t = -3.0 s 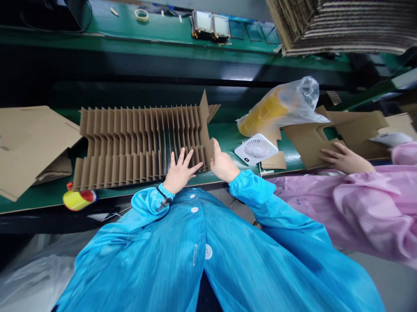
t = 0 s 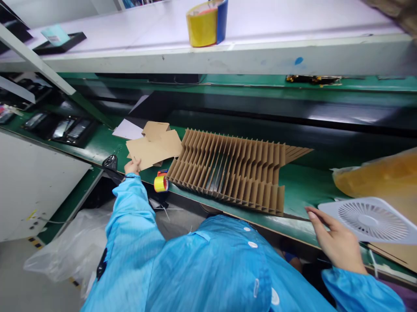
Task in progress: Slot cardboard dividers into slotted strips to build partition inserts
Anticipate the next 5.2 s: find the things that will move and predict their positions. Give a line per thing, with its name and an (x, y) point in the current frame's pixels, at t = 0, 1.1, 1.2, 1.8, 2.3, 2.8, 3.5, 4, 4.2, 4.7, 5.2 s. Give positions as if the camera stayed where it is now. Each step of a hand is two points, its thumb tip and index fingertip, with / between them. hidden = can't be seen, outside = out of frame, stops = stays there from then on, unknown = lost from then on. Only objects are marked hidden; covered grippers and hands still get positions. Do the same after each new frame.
notched cardboard divider: hidden (132, 135) (194, 133) (297, 170) (342, 181) (316, 172) (308, 169) (306, 169) (300, 173) (297, 172) (295, 173)
right hand: (308, 214)/(304, 212) (291, 206)/(285, 202) (287, 205)/(276, 195) (313, 210)/(323, 190) (381, 219)/(396, 195) (346, 196)/(355, 174) (326, 195)/(335, 172) (325, 194)/(332, 172) (313, 199)/(322, 177) (306, 203)/(316, 184) (304, 203)/(313, 184)

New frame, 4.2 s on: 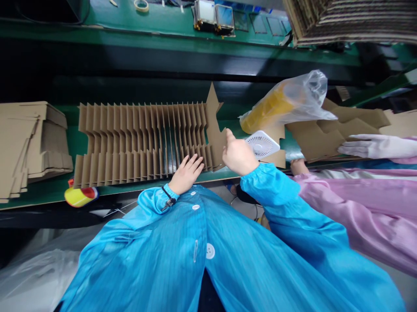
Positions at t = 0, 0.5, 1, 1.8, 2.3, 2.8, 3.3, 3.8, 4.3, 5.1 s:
notched cardboard divider: (214, 130) (213, 130) (213, 132) (210, 139) (210, 139) (210, 139) (210, 139) hidden hidden hidden
notched cardboard divider: (10, 153) (10, 153) (10, 153) (10, 153) (10, 153) outside (14, 107) (239, 122) (232, 129) (223, 129)
left hand: (197, 171)/(203, 165) (197, 171)/(203, 165) (197, 172)/(203, 166) (199, 173)/(204, 167) (4, 171)/outside (6, 194)/(3, 198) (41, 191)/(26, 194) (203, 176)/(210, 169) (202, 173)/(209, 165) (200, 172)/(208, 165)
right hand: (226, 149)/(229, 128) (224, 154)/(227, 136) (223, 154)/(226, 136) (216, 152)/(217, 143) (223, 163)/(222, 152) (214, 166)/(214, 160) (202, 164)/(198, 155) (254, 158)/(265, 141) (251, 151)/(254, 133) (238, 151)/(241, 135)

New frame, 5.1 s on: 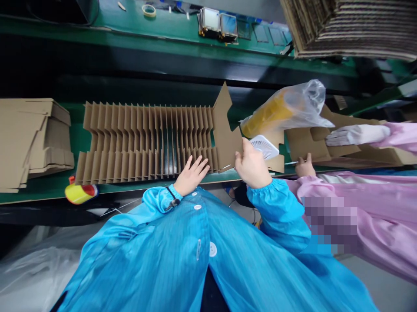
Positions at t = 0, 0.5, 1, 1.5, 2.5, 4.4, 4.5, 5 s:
notched cardboard divider: (224, 132) (226, 132) (219, 134) (217, 138) (215, 141) hidden hidden hidden
notched cardboard divider: (14, 146) (14, 146) (14, 146) (14, 146) (6, 152) (251, 138) (246, 136) (231, 132)
left hand: (200, 173)/(208, 167) (200, 173)/(208, 167) (200, 174)/(208, 167) (199, 173)/(208, 166) (0, 155)/(10, 154) (204, 178)/(211, 167) (204, 177)/(209, 167) (202, 174)/(208, 167)
right hand: (238, 154)/(241, 139) (243, 152)/(245, 137) (227, 161)/(230, 149) (222, 146)/(223, 130) (235, 151)/(231, 146) (266, 160)/(267, 145) (261, 154)/(260, 143) (247, 144)/(247, 135)

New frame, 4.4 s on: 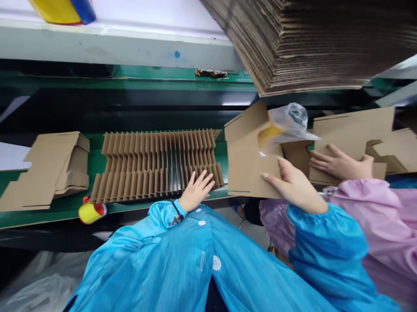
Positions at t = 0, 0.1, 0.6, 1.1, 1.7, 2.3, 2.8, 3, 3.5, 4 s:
notched cardboard divider: (246, 154) (242, 152) (229, 149) (226, 149) (223, 151) (222, 153) (223, 151) (222, 153) stops
right hand: (261, 173)/(261, 160) (257, 168)/(255, 158) (244, 159)/(243, 151) (239, 165)/(239, 158) (231, 170)/(232, 159) (228, 173)/(229, 163) (232, 167)/(233, 159) (230, 168)/(230, 162) (230, 166)/(230, 160) (224, 171)/(227, 164)

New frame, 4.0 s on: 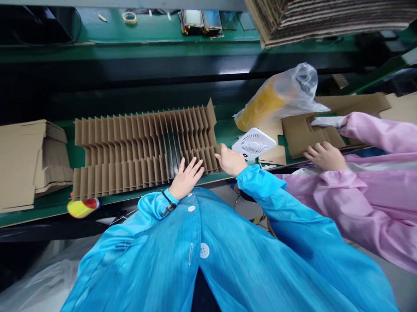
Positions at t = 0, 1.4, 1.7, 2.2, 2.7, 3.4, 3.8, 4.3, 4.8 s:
notched cardboard divider: (18, 165) (18, 165) (18, 165) (17, 173) outside (245, 129) (228, 125) (223, 127) (224, 126)
left hand: (196, 176)/(204, 169) (69, 173)/(44, 168) (25, 208)/(5, 225) (13, 204)/(18, 206) (24, 214)/(9, 221) (201, 180)/(202, 166) (199, 178)/(202, 166) (197, 176)/(202, 166) unknown
right hand: (217, 154)/(221, 146) (223, 134)/(223, 128) (221, 151)/(221, 148) (214, 154)/(215, 152) (209, 166)/(205, 159) (259, 152)/(255, 133) (245, 141)/(240, 129) (240, 145)/(235, 134) (240, 145)/(236, 134)

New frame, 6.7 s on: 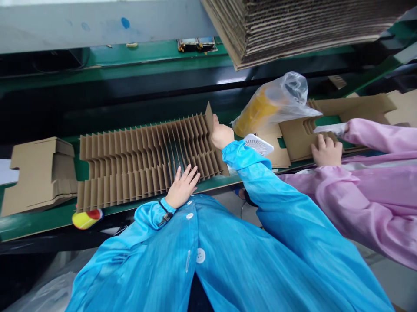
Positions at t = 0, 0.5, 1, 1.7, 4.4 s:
left hand: (195, 187)/(200, 175) (199, 120)/(200, 116) (200, 117)/(198, 121) (201, 115)/(200, 118) (88, 179)/(87, 164)
right hand: (215, 132)/(216, 113) (211, 128)/(213, 118) (209, 131)/(208, 118) (214, 148)/(212, 143) (227, 217)/(223, 208)

